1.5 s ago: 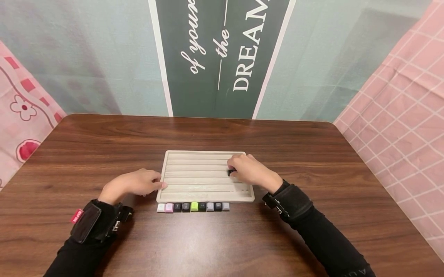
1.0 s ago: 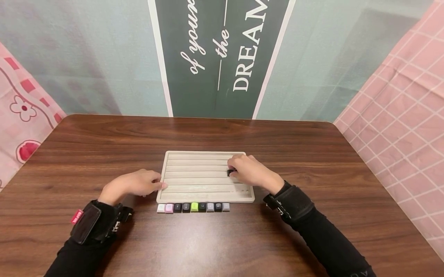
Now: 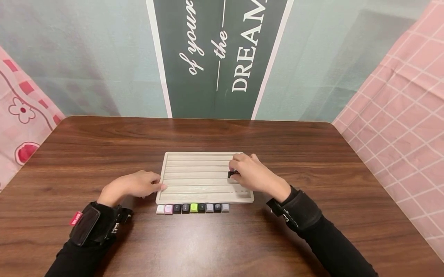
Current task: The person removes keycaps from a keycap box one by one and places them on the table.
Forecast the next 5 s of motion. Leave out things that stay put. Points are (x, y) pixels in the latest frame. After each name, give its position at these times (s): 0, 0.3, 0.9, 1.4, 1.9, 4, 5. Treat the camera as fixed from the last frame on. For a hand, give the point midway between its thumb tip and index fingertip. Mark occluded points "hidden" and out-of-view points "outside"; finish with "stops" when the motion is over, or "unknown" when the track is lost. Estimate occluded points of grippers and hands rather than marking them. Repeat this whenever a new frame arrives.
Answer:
black keycap: (231, 175) (232, 178) (233, 188) (233, 196) (232, 204) stops
right hand: (236, 179) (238, 183) (239, 193) (240, 201) (241, 208) (240, 211) (240, 211)

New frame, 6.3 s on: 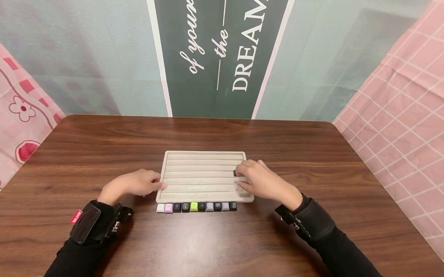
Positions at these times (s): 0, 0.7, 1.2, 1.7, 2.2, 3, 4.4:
black keycap: (236, 173) (236, 172) (237, 172) (237, 172) (237, 172) (239, 171) (243, 191)
right hand: (243, 183) (242, 174) (243, 175) (243, 175) (243, 175) (246, 175) (251, 195)

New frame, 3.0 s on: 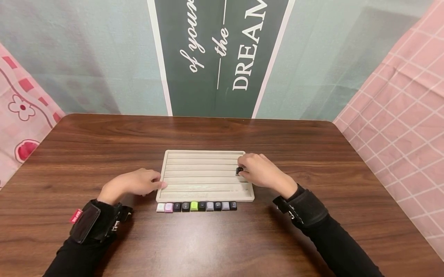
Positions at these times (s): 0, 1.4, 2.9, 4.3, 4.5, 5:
black keycap: (239, 171) (244, 190) (241, 204) stops
right hand: (246, 174) (251, 194) (250, 208) stops

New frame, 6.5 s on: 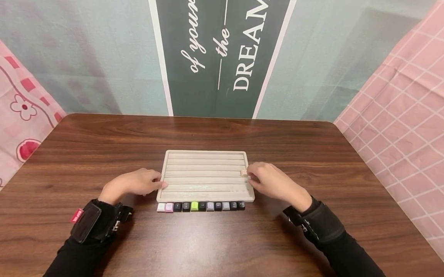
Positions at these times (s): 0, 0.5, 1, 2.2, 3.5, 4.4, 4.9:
beige keycap: (243, 172) (243, 172) (243, 172) (244, 172) (243, 172) (247, 180) (249, 190)
right hand: (256, 181) (253, 176) (249, 174) (249, 175) (249, 174) (254, 182) (257, 191)

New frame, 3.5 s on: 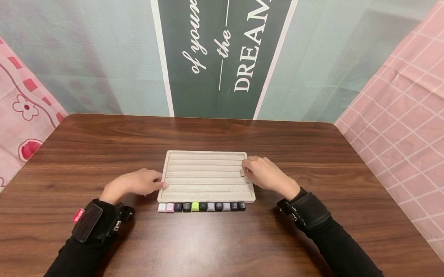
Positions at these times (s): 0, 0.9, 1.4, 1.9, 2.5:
beige keycap: (243, 172) (248, 180) (249, 190) (251, 198) (249, 205)
right hand: (250, 175) (255, 183) (258, 192) (259, 202) (257, 209)

